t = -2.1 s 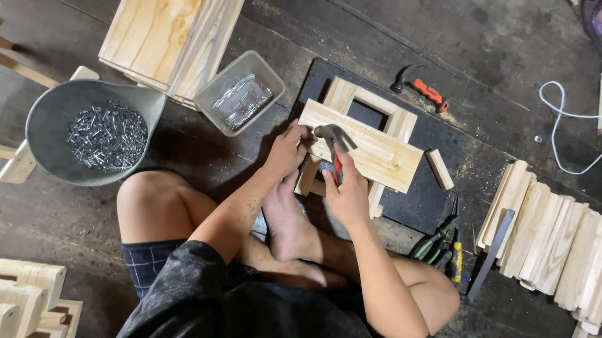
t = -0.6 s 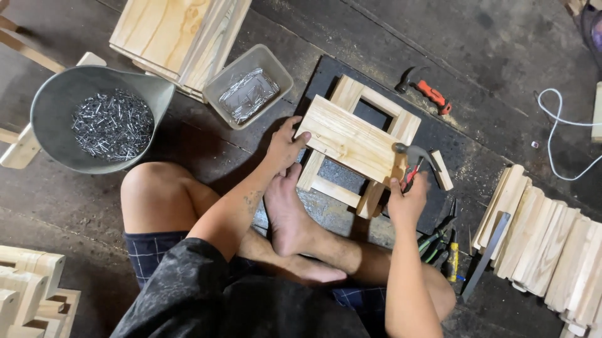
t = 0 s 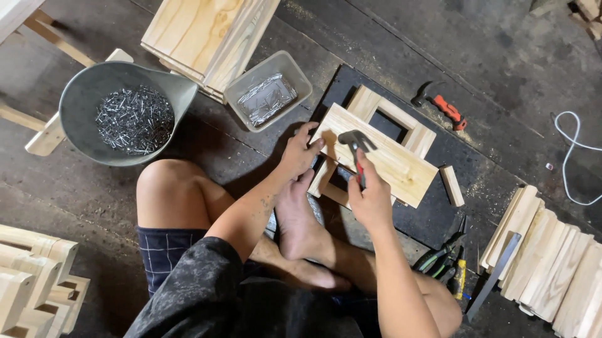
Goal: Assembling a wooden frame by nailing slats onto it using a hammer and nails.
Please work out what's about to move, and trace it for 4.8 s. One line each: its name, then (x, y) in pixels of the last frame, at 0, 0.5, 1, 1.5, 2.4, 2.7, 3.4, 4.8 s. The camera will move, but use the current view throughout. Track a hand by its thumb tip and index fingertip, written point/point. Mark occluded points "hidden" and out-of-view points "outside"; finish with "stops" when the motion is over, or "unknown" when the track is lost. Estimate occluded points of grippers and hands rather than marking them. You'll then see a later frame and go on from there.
claw hammer with red and black handle: (358, 155) (384, 161) (365, 162) (354, 157) (369, 147) (372, 149) (354, 161) (348, 170)
left hand: (320, 141)/(315, 126) (326, 141)/(327, 127) (322, 144)/(330, 143) (324, 146)/(327, 146) (324, 144)/(323, 133) (324, 145)/(322, 135) (321, 149)/(319, 139) (318, 150)/(315, 137)
right hand: (355, 178)/(358, 151) (374, 184)/(387, 159) (357, 185)/(367, 159) (350, 181)/(354, 157) (356, 174)/(361, 151) (356, 174)/(361, 154) (350, 184)/(356, 162) (346, 189)/(346, 175)

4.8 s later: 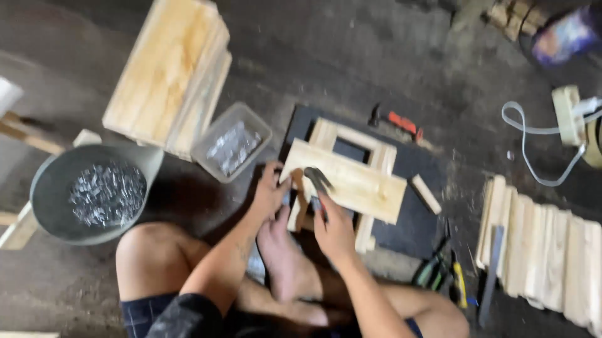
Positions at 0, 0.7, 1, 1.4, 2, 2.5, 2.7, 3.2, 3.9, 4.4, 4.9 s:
claw hammer with red and black handle: (320, 191) (376, 265) (371, 265) (370, 268) (366, 272) (366, 276) (365, 276) (367, 276) (374, 274) (410, 231) (415, 199)
small bunch of steel nails: hidden hidden hidden (238, 141) (346, 170) (347, 185) stops
left hand: (290, 178)/(285, 166) (240, 143)/(244, 132) (231, 146)/(232, 146) (229, 156)/(232, 148) (336, 177)/(341, 176) (349, 168)/(359, 163) (360, 171)/(378, 162) (393, 177)/(399, 173) (389, 179)/(392, 175) (385, 186)/(393, 175) (377, 185)/(390, 173)
right hand: (322, 209)/(319, 196) (364, 284)/(375, 266) (361, 287)/(372, 266) (361, 288)/(371, 268) (358, 290)/(366, 274) (359, 294)/(367, 279) (359, 294)/(367, 280) (361, 295)/(367, 280) (364, 294)/(375, 277) (394, 250)/(407, 234) (406, 217)/(412, 201)

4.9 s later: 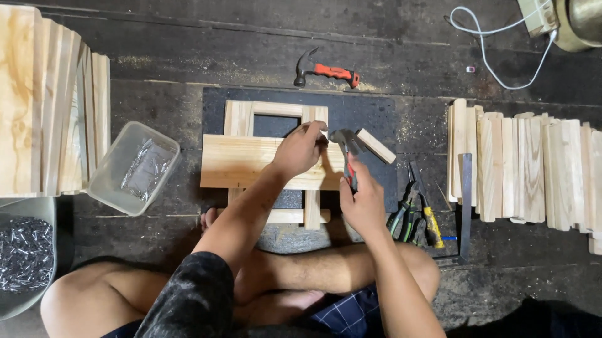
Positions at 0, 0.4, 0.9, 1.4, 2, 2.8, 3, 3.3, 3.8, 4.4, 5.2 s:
claw hammer with red and black handle: (348, 156) (355, 158) (345, 153) (342, 156) (344, 154) (343, 159) (339, 165) (346, 189) (355, 188) (363, 189) (365, 189)
left hand: (317, 146)/(325, 129) (316, 148)/(323, 127) (313, 120)/(306, 108) (314, 122)/(305, 111) (313, 122)/(303, 111) (311, 122)/(301, 112) (310, 125)/(299, 114) (302, 113)/(294, 96) (265, 156)/(265, 153) (296, 160)/(305, 151) (321, 154)/(328, 147)
right hand: (343, 179)/(347, 158) (350, 183)/(355, 159) (342, 174)/(344, 156) (341, 181)/(342, 164) (341, 179)/(342, 165) (336, 186)/(336, 166) (332, 188)/(332, 164) (336, 207)/(346, 191) (347, 207)/(360, 189) (351, 207)/(369, 188) (353, 207)/(370, 187)

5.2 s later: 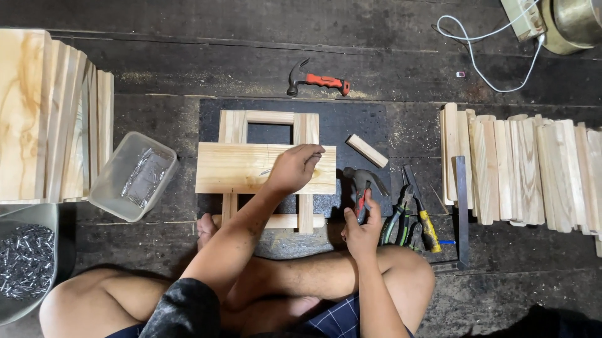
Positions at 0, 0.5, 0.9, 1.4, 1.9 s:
claw hammer with red and black handle: (362, 192) (363, 191) (364, 193) (349, 179) (335, 177)
left hand: (317, 158)/(324, 152) (318, 158)/(319, 155) (320, 159)/(319, 154) (319, 164)/(318, 155) (309, 174)/(308, 164)
right hand: (350, 210)/(367, 190) (350, 209)/(367, 189) (351, 211)/(368, 191) (342, 204)/(351, 185) (330, 202)/(335, 181)

